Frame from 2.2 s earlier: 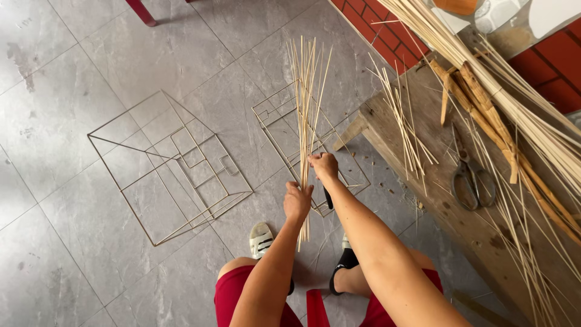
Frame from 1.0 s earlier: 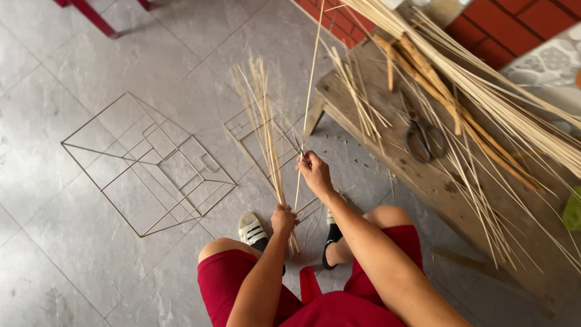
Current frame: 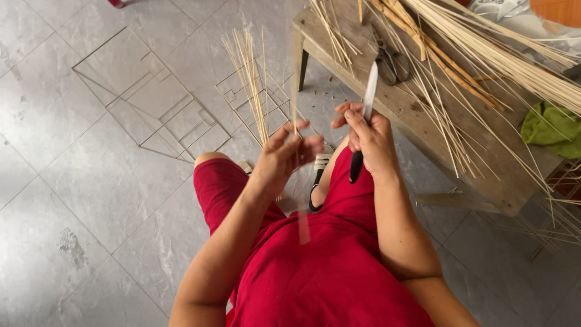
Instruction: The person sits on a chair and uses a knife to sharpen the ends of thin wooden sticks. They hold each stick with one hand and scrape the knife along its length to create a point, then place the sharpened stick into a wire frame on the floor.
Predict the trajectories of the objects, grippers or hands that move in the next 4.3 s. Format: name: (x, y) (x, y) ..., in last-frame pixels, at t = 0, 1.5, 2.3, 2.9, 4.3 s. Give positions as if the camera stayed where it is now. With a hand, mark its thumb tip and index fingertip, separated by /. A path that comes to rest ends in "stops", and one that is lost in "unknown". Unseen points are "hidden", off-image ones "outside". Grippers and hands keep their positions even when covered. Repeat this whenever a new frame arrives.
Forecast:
single thin wooden stick: (296, 136) (292, 246) (307, 235) (305, 237) (287, 233)
black-handled knife: (364, 123) (376, 171) (367, 199) (357, 205) (355, 209)
left hand: (296, 136)/(307, 127) (343, 181)/(345, 169) (340, 179)/(347, 160) (337, 180)/(344, 160) (328, 171)/(338, 157)
right hand: (349, 114)/(341, 114) (349, 168)/(353, 169) (377, 182)/(367, 149) (366, 186)/(352, 155) (364, 190)/(351, 158)

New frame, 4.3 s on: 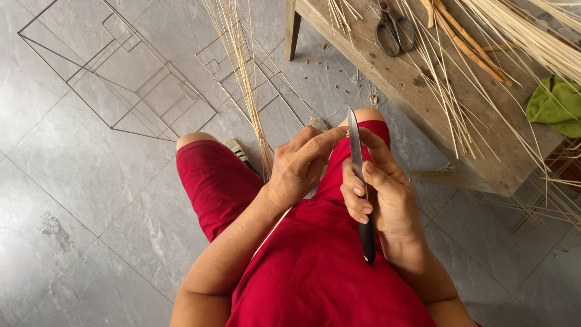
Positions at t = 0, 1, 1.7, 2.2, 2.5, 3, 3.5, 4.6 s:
single thin wooden stick: (289, 211) (311, 193) (344, 131) (346, 129) (349, 126) (347, 123) (346, 125) (349, 120)
black-handled knife: (360, 183) (368, 179) (367, 180) (380, 170) (375, 174) (381, 169) (374, 171) (362, 173)
left hand: (331, 144)/(343, 128) (341, 144)/(346, 130) (339, 138)/(341, 130) (339, 140)/(345, 130) (342, 132)/(346, 120) (339, 129)/(346, 128) (340, 131)/(348, 129) (345, 130)/(347, 119)
right hand: (371, 164)/(357, 129) (375, 154)/(363, 118) (373, 153)/(354, 122) (390, 139)/(368, 105) (381, 142)/(359, 114) (402, 138)/(369, 106) (394, 137)/(367, 103) (374, 137)/(351, 108)

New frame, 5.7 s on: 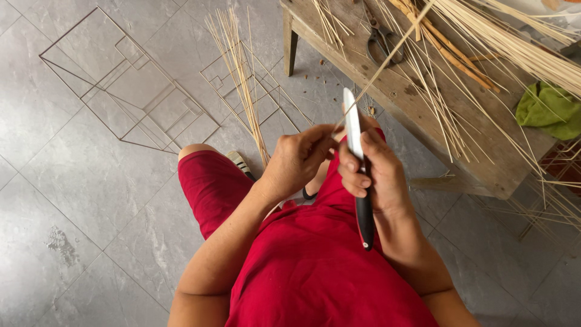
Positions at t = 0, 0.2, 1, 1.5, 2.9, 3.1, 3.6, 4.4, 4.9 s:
single thin wooden stick: (339, 125) (338, 123) (338, 130) (339, 133) (331, 123) (332, 118) (328, 118) (328, 117) (323, 126)
black-handled knife: (360, 169) (355, 171) (359, 168) (361, 169) (349, 168) (348, 165) (344, 167) (346, 168) (338, 183)
left hand: (331, 140)/(337, 129) (333, 139)/(338, 132) (335, 143)/(341, 136) (336, 148)/(341, 142) (331, 133)/(332, 126) (331, 129)/(333, 122) (326, 129)/(328, 121) (320, 129)/(323, 125) (309, 124)/(309, 129)
right hand: (366, 134)/(344, 107) (363, 135)/(340, 110) (364, 133)/(341, 115) (366, 133)/(347, 110) (351, 131)/(334, 111) (349, 132)/(333, 113) (345, 133)/(330, 114) (344, 137)/(330, 119) (327, 144)/(318, 127)

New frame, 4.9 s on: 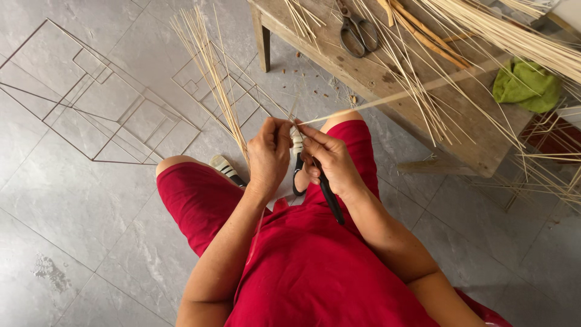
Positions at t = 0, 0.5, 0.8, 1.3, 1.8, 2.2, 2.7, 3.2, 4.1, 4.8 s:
single thin wooden stick: (301, 124) (206, 114) (303, 132) (333, 153) (260, 111) (289, 121) (268, 122) (321, 134) (240, 98) (235, 86)
black-handled knife: (322, 180) (337, 182) (318, 191) (331, 204) (358, 169) (341, 159) (354, 163) (374, 143) (325, 111) (297, 136)
left hand: (287, 123)/(287, 128) (217, 96)/(221, 89) (302, 150)/(295, 132) (287, 158)/(298, 149) (271, 118)/(271, 122) (295, 129)/(297, 133) (276, 132)/(277, 135) (309, 144)/(313, 140) (237, 87)/(246, 81) (225, 104)/(233, 100)
right hand: (307, 142)/(297, 125) (313, 150)/(301, 138) (288, 164)/(282, 162) (295, 176)/(284, 163) (348, 138)/(336, 124) (330, 135)/(322, 110) (338, 136)/(335, 110) (375, 105)/(372, 97) (305, 80)/(303, 87) (285, 125)/(275, 115)

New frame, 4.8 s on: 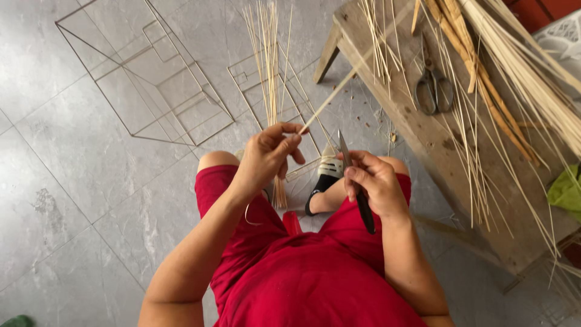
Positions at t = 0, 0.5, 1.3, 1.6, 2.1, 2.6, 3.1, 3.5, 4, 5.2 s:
single thin wooden stick: (313, 118) (377, 242) (354, 261) (327, 265) (301, 258) (229, 263) (319, 217) (351, 243) (336, 245) hidden
black-handled knife: (356, 183) (355, 275) (391, 293) (437, 314) (456, 310) (383, 248) (369, 286) (351, 285) (415, 269) (351, 271)
left hand: (298, 134)/(305, 130) (319, 254)/(324, 246) (261, 280)/(267, 277) (246, 271)/(253, 269) (232, 265)/(239, 261) (190, 273)/(198, 271) (281, 246)/(285, 245) (311, 262)/(311, 261) (266, 267)/(271, 263) (103, 240)/(110, 221)
right hand: (348, 169)/(338, 154) (347, 263)/(345, 237) (388, 278)/(388, 263) (439, 295)/(440, 278) (464, 290)/(461, 274) (386, 221)/(381, 212) (365, 270)/(360, 234) (343, 268)/(337, 244) (415, 252)/(410, 231) (341, 255)/(328, 238)

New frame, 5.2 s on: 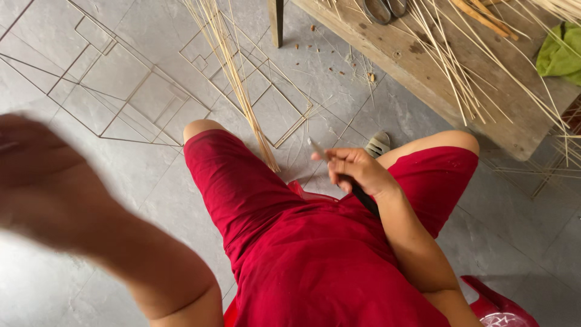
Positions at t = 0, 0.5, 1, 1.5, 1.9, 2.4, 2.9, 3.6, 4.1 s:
single thin wooden stick: hidden (352, 135) (357, 130) (362, 130) (339, 146) (292, 167) (243, 165) (283, 172) (267, 134)
black-handled knife: (345, 177) (369, 170) (376, 165) (345, 182) (368, 165) (375, 148) (402, 131) (391, 137) (445, 67)
left hand: (47, 129)/(47, 110) (322, 144)/(327, 134) (290, 166)/(296, 158) (305, 170)/(309, 168) (282, 183)/(287, 182) (240, 203)/(246, 201) (213, 209)/(221, 211) (230, 210)/(237, 210) (227, 193)/(235, 190)
right hand: (330, 164)/(315, 156) (366, 154)/(357, 125) (374, 144)/(360, 121) (334, 169)/(325, 153) (357, 149)/(349, 135) (364, 126)/(356, 117) (397, 101)/(392, 87) (388, 118)/(382, 85) (424, 58)/(423, 35)

